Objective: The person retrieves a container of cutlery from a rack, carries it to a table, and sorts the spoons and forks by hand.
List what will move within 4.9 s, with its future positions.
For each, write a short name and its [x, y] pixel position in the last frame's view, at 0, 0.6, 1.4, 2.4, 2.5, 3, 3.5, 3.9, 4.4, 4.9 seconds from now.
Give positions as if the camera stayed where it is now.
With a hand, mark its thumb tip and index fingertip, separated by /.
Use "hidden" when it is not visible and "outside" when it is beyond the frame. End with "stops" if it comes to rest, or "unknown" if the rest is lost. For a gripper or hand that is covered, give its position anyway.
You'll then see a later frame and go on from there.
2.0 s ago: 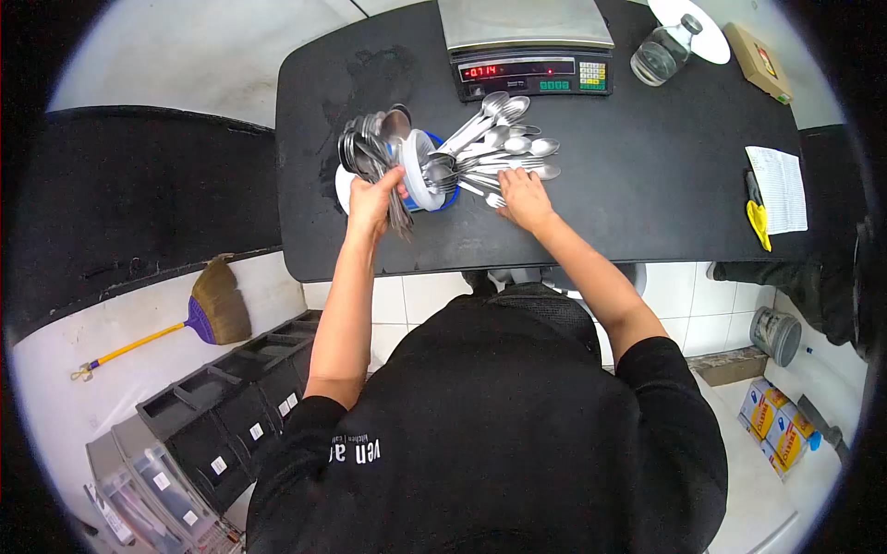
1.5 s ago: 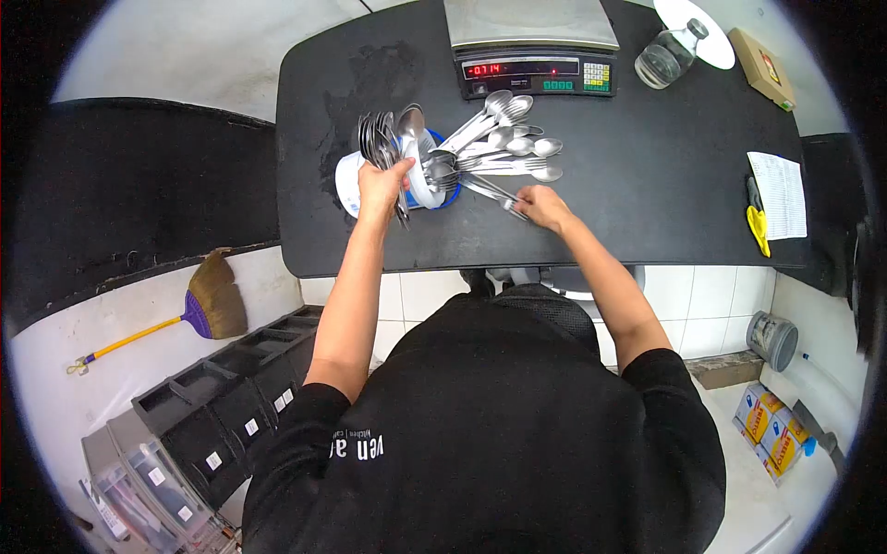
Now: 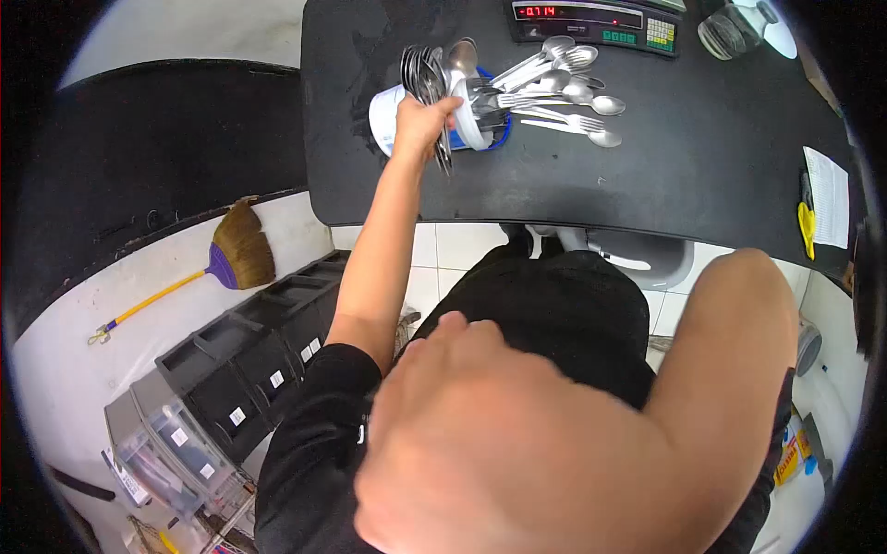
bunch of metal spoons: [431, 94] [426, 98] [488, 100] [475, 121] [483, 120] [496, 132] [500, 122] [490, 150] [507, 154] [435, 106]
white and blue cheese sauce bucket: [441, 116] [435, 105] [435, 105] [435, 105] [435, 105] [435, 105] [435, 105] [435, 105] [435, 105] [456, 100]
metal spoon: hidden hidden [595, 109] [588, 110] [580, 119] [522, 142] hidden hidden hidden hidden
metal spoon: hidden hidden [613, 132] [613, 132] [613, 132] [613, 132] [613, 132] [587, 134] [575, 149] hidden
left hand: [461, 108]/[453, 109] [453, 91]/[452, 103] [514, 98]/[516, 94] [496, 121]/[499, 116] [504, 121]/[508, 114] [520, 139]/[521, 141] [522, 124]/[526, 122] [517, 165]/[517, 149] [533, 159]/[537, 154] [462, 117]/[460, 115]
right hand: [426, 446]/[462, 440] [560, 74]/[574, 67] [619, 62]/[616, 60] [628, 109]/[618, 96] [628, 111]/[618, 100] [567, 106]/[553, 91] [544, 126]/[534, 104] [612, 137]/[623, 138] [588, 147]/[590, 139] [580, 133]/[579, 127]

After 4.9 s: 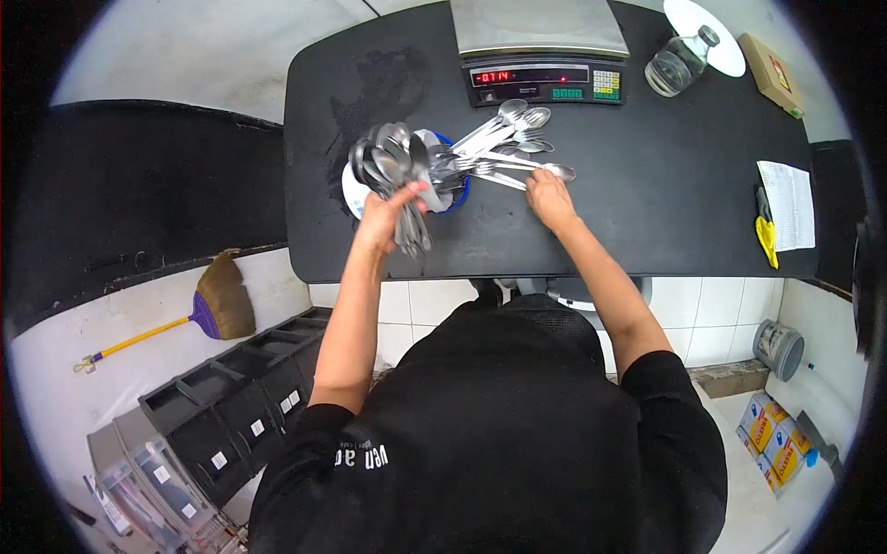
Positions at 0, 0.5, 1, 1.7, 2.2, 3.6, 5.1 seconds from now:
metal spoon: [534, 168] [534, 168] [518, 162] [561, 184] hidden hidden hidden
left hand: [419, 187]/[419, 184] [398, 176]/[401, 172] [402, 178]/[404, 173] stops
right hand: [531, 190]/[531, 185] [531, 197]/[533, 191] [533, 152]/[538, 145] [598, 189]/[593, 181] [462, 164]/[465, 158] [538, 134]/[541, 138] [498, 113]/[509, 114]

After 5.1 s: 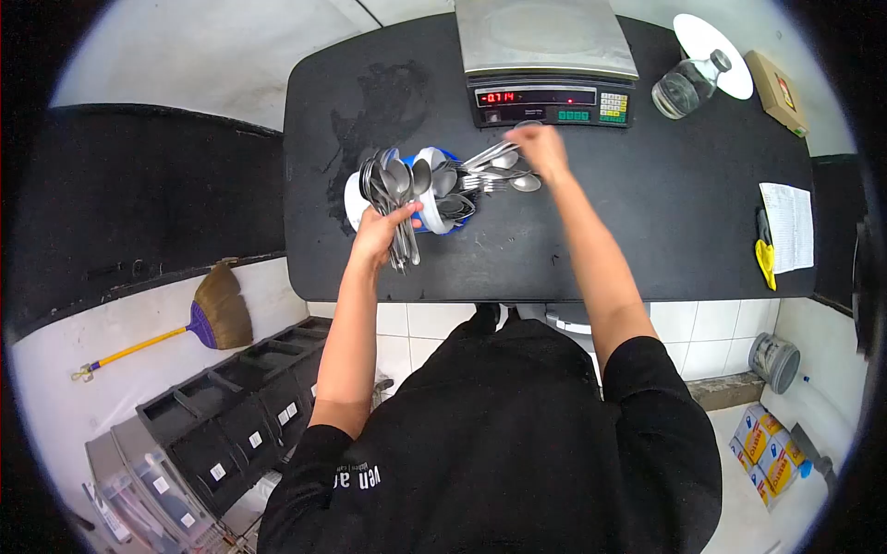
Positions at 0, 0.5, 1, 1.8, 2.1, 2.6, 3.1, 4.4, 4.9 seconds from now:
bunch of metal spoons: [394, 198] [392, 197] [393, 200] [393, 199] [433, 225] [500, 254] [461, 252] [454, 270] [458, 235]
metal spoon: [513, 180] [513, 180] [513, 180] [514, 169] [552, 187] [532, 271] hidden hidden hidden
metal spoon: hidden hidden [503, 163] [503, 163] [503, 163] [503, 163] [503, 163] [506, 165] [554, 195]
left hand: [414, 206]/[413, 199] [414, 205]/[414, 200] [414, 205]/[413, 199] [413, 210]/[412, 204] [455, 242]/[452, 233] [514, 271]/[516, 263] [484, 269]/[480, 261] [474, 291]/[474, 272] [482, 247]/[480, 235]
right hand: [505, 137]/[515, 138] [526, 125]/[535, 127] [575, 107]/[581, 112] [545, 184]/[556, 189] [579, 199]/[587, 204] [549, 257]/[559, 262] [556, 178]/[553, 171] [527, 154]/[528, 150] [583, 156]/[578, 151]

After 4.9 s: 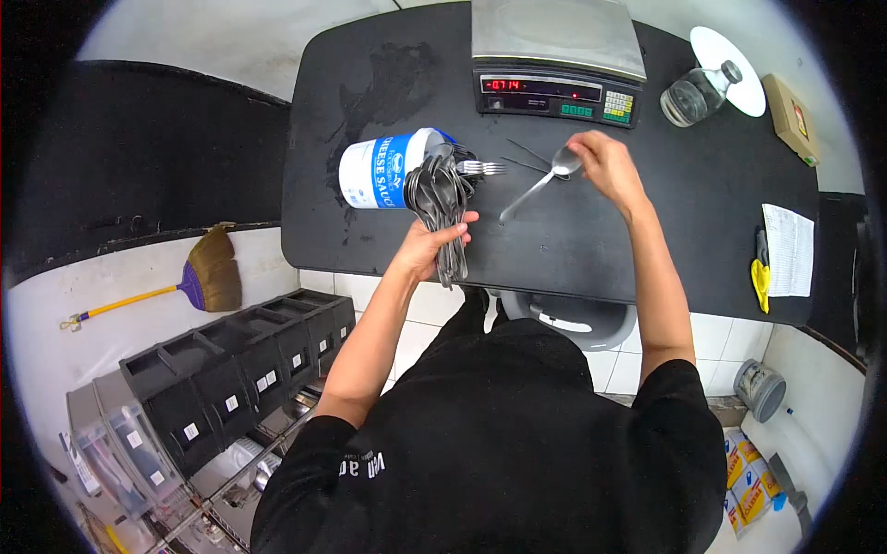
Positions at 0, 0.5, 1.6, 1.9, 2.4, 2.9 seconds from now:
bunch of metal spoons: [442, 211] [458, 225] [339, 141] [323, 157] [311, 219] [276, 283]
white and blue cheese sauce bucket: [391, 170] [391, 170] [396, 167] [383, 172] [295, 206] [314, 215]
left hand: [465, 225]/[464, 213] [478, 238]/[472, 229] [353, 147]/[348, 137] [336, 165]/[332, 153] [317, 218]/[320, 210] [283, 281]/[284, 274]
right hand: [576, 145]/[572, 140] [534, 161]/[543, 151] [470, 147]/[472, 170] [448, 150]/[453, 159] [312, 203]/[321, 183] [344, 215]/[359, 202]

